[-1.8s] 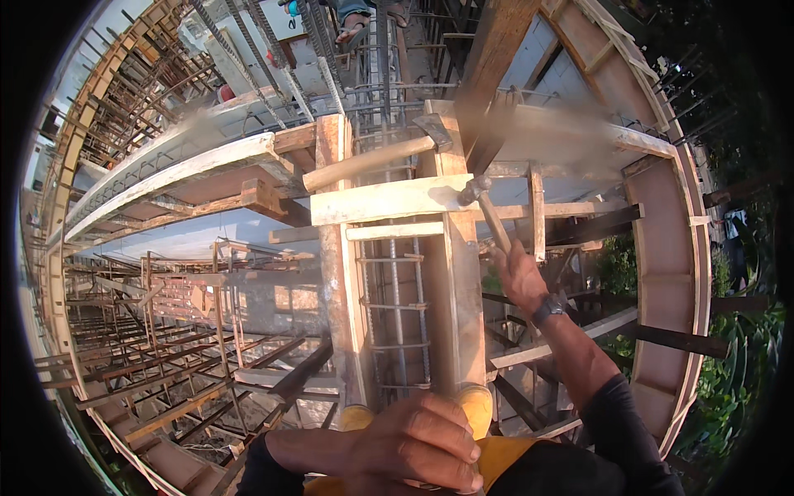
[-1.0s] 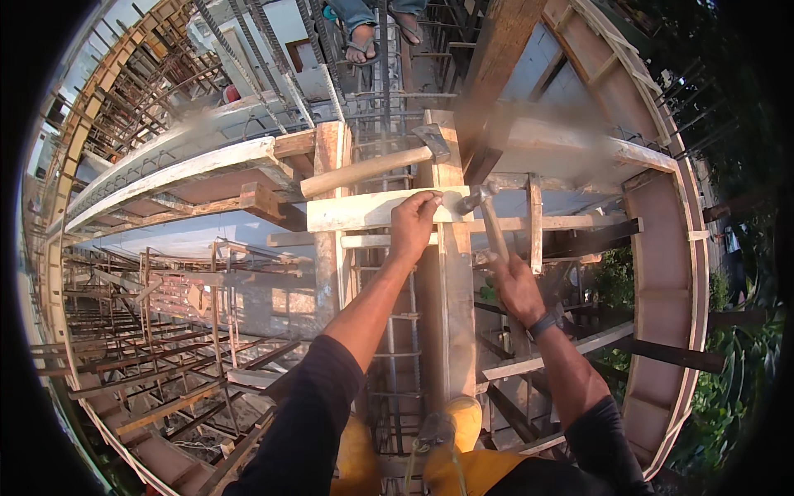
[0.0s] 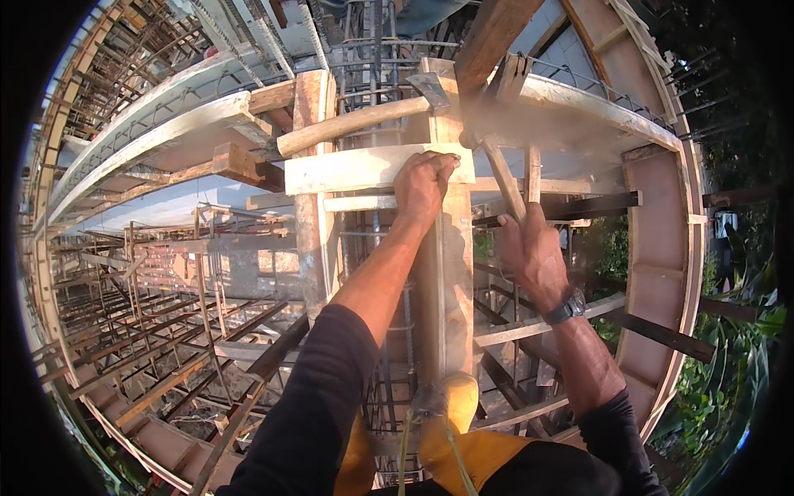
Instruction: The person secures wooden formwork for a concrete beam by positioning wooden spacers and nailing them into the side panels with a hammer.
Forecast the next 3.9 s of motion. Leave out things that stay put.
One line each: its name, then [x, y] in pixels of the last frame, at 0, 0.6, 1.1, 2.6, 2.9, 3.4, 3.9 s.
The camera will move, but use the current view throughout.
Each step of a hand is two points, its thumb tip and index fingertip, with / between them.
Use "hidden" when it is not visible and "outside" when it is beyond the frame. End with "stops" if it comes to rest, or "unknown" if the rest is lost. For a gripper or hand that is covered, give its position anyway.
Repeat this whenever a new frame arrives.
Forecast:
ball-peen hammer with wooden handle: [504, 181] [545, 165] [541, 180] [499, 178] [471, 269] [437, 332] [437, 278]
left hand: [454, 163]/[452, 159] [404, 157]/[389, 132] [411, 156]/[396, 132] [385, 173]/[390, 144] [404, 288]/[387, 255] [421, 299]/[400, 270] [384, 325]/[389, 325]
right hand: [506, 221]/[522, 221] [521, 215]/[538, 212] [524, 213]/[536, 211] [497, 214]/[509, 219] [490, 299]/[507, 291] [461, 354]/[474, 341] [441, 327]/[460, 283]

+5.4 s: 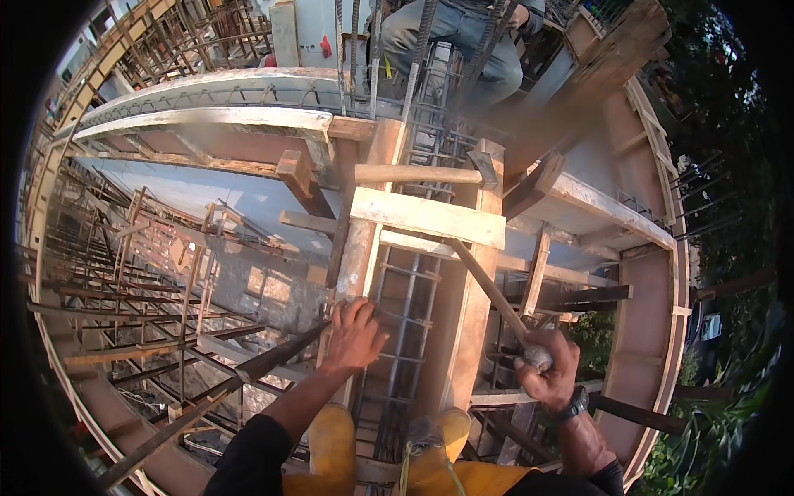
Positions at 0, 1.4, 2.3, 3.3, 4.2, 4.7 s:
ball-peen hammer with wooden handle: [500, 304] [490, 256] [505, 279] [514, 254] [505, 271] [497, 279]
left hand: [385, 339]/[381, 314] [403, 284]/[406, 242] [398, 273]/[400, 235] [393, 273]/[397, 238] [392, 277]/[396, 244] [397, 275]/[404, 240]
right hand: [524, 363]/[531, 339] [508, 304]/[513, 309] [532, 316]/[537, 314] [529, 306]/[537, 307] [521, 319]/[526, 311] [516, 319]/[525, 317]

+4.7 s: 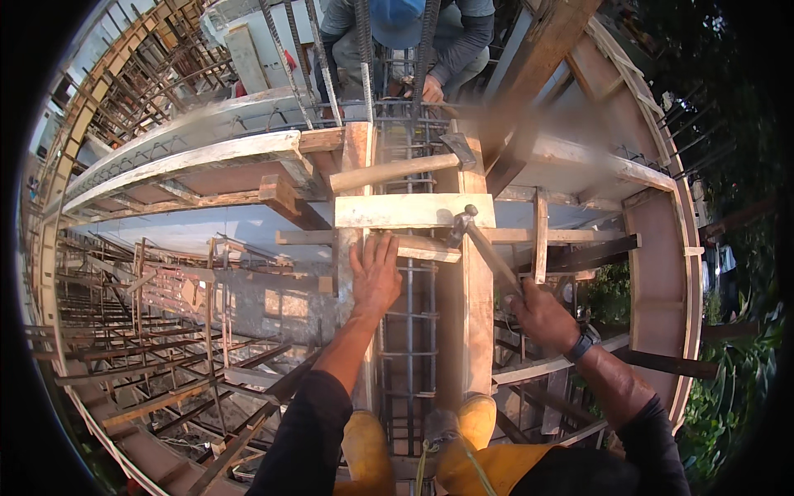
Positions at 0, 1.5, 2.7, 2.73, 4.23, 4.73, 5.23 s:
ball-peen hammer with wooden handle: [491, 258] [490, 257] [489, 277] [487, 278] [513, 324] [524, 314] [528, 309]
short wooden spacer block: [416, 248] [415, 252] [413, 250] [412, 251] [418, 300] [423, 330] [429, 328]
left hand: [394, 273]/[393, 237] [400, 247]/[405, 234] [400, 249]/[403, 229] [399, 249]/[403, 229] [403, 326]/[393, 308] [403, 343]/[402, 323] [404, 346]/[409, 323]
right hand: [517, 295]/[528, 291] [517, 297]/[526, 295] [506, 313]/[517, 322] [506, 316]/[515, 326] [516, 366]/[525, 366] [539, 353]/[546, 347] [544, 344]/[552, 344]

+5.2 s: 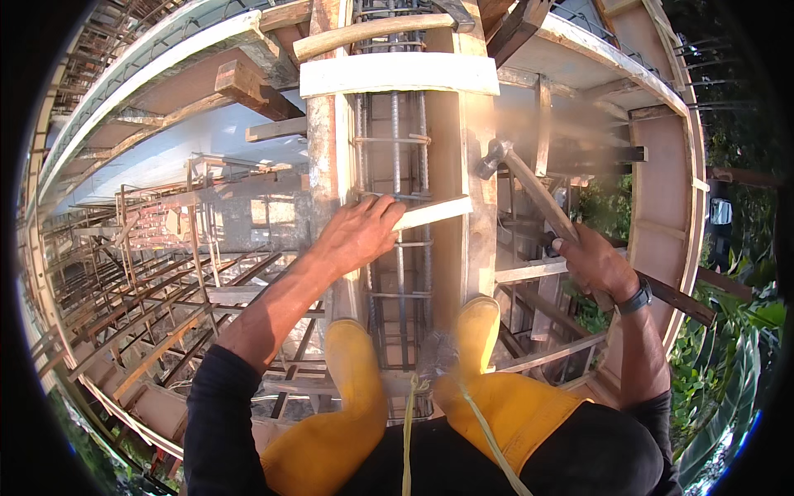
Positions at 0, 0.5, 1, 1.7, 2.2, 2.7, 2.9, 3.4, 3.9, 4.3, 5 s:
ball-peen hammer with wooden handle: [541, 198] [521, 208] [499, 230] [435, 272] [436, 272] [431, 267] [434, 270] [430, 267] [446, 272] [611, 341] outside
short wooden spacer block: [422, 215] [386, 222] [392, 213] [380, 213] [377, 217] [375, 215] [381, 214] [366, 208] [238, 177] [186, 207] hidden
left hand: [392, 237]/[397, 208] [373, 246]/[363, 227] [377, 240]/[366, 220] [371, 238]/[360, 219] [366, 239]/[353, 220] [364, 238]/[356, 222] [368, 239]/[361, 225] [354, 229]/[350, 214] [222, 219]/[215, 184] [158, 381]/[130, 321] unknown
right hand: [560, 244]/[566, 245] [539, 263]/[549, 255] [491, 276]/[498, 276] [451, 315]/[462, 297] [448, 312]/[460, 293] [447, 312]/[458, 302] [450, 313]/[459, 302] [445, 311]/[451, 300] [465, 315]/[472, 306] [608, 387]/[596, 380] outside

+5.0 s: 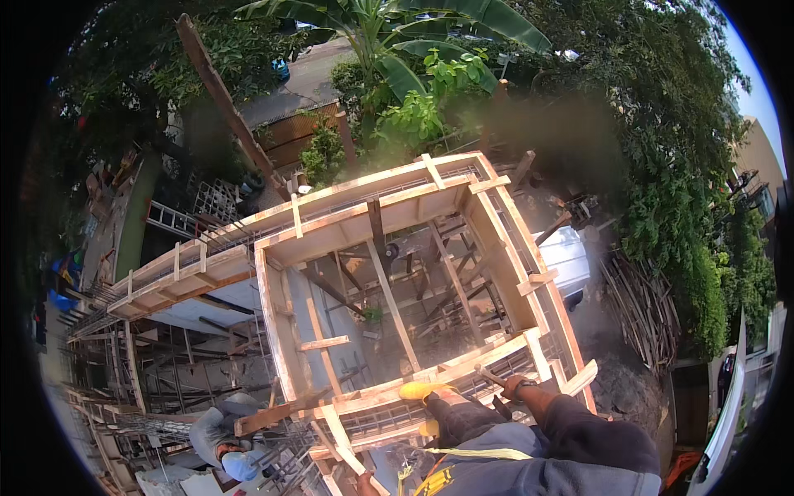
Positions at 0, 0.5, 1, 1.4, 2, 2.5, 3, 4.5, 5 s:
ball-peen hammer with wooden handle: [496, 381] [495, 380] [353, 383] [300, 470] hidden hidden hidden outside [382, 495]
short wooden spacer block: [376, 485] [361, 468] [331, 471] [313, 472] hidden hidden hidden hidden [393, 487]
left hand: [369, 472]/[374, 470] [363, 472]/[365, 469] [334, 483]/[336, 459] [336, 468]/[326, 456] [484, 410]/[490, 395] [520, 458]/[524, 446] [514, 448]/[516, 439] [450, 475]/[446, 478] [464, 466]/[465, 467]
right hand: [501, 394]/[508, 390] [496, 399]/[502, 391] [388, 411]/[394, 384] [357, 481]/[328, 464] [365, 435]/[349, 429] [361, 423]/[343, 412] [366, 395]/[348, 381] [374, 484]/[358, 479] [379, 477]/[367, 477]

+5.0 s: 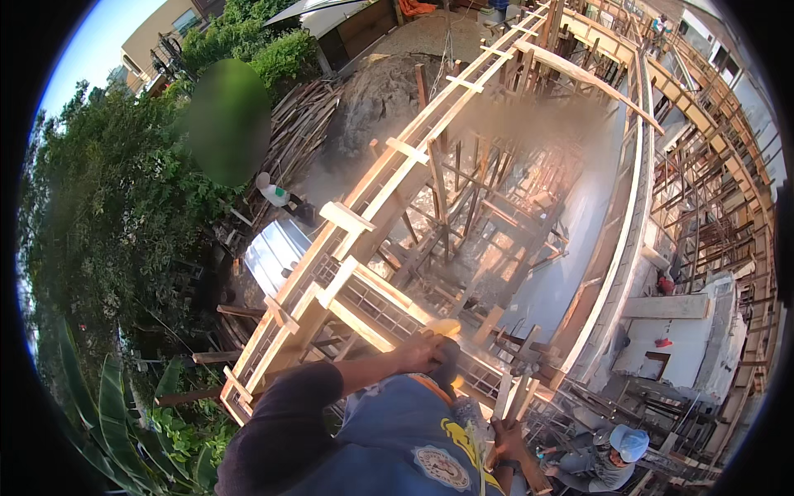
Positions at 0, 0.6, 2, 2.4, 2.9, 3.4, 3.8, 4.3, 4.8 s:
ball-peen hammer with wooden handle: [517, 399] hidden [544, 220] [555, 208] [568, 332] [524, 377] [492, 404] [496, 385] [507, 384]
short wooden spacer block: [504, 396] hidden [477, 247] [492, 244] [402, 267] [367, 316] [367, 301] [392, 290] [399, 296]
small red and white packet: hidden hidden [498, 249] [513, 258] hidden hidden hidden hidden hidden
left hand: [437, 368]/[441, 359] [433, 338]/[437, 332] [484, 254]/[488, 248] [502, 256]/[500, 253] [407, 290]/[412, 262] [392, 322]/[401, 311] [398, 318]/[405, 317] [423, 310]/[425, 318] [424, 313]/[425, 322]
right hand: [494, 420]/[503, 424] [505, 403]/[514, 403] [508, 273]/[532, 250] [527, 257]/[544, 246] [550, 356]/[552, 358] [495, 414]/[503, 417] [468, 415]/[465, 422] [471, 401]/[470, 405] [477, 393]/[476, 396]

